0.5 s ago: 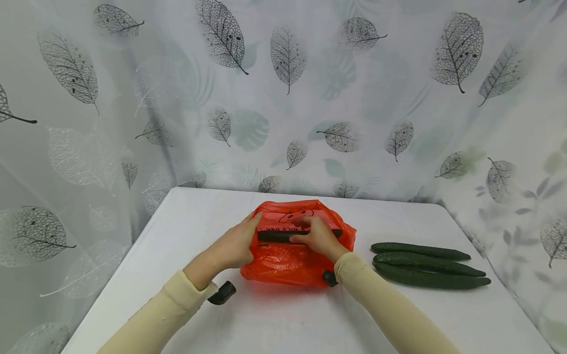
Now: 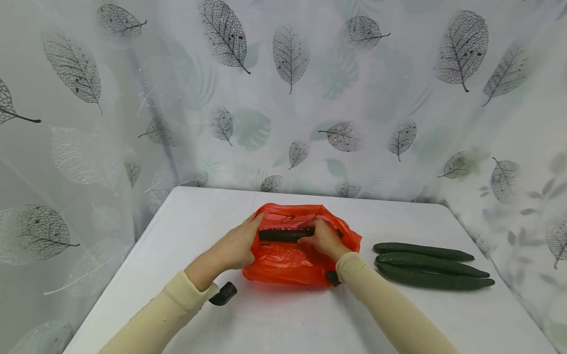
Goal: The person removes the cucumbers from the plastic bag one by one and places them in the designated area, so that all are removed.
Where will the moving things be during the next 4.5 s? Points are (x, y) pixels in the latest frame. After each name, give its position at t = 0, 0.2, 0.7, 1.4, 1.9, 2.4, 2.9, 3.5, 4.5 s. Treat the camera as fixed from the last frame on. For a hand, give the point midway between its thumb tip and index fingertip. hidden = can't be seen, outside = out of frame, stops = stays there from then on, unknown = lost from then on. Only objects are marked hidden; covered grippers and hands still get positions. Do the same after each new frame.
dark green cucumber: (298, 235) (297, 235) (297, 236) (296, 240) (293, 236) (298, 218) (340, 198) (359, 234) (406, 288)
left hand: (259, 232) (259, 232) (259, 232) (257, 230) (256, 230) (253, 230) stops
right hand: (299, 233) (299, 235) (301, 236) (303, 241) (300, 238) (302, 231) (336, 216) (368, 245) (420, 292)

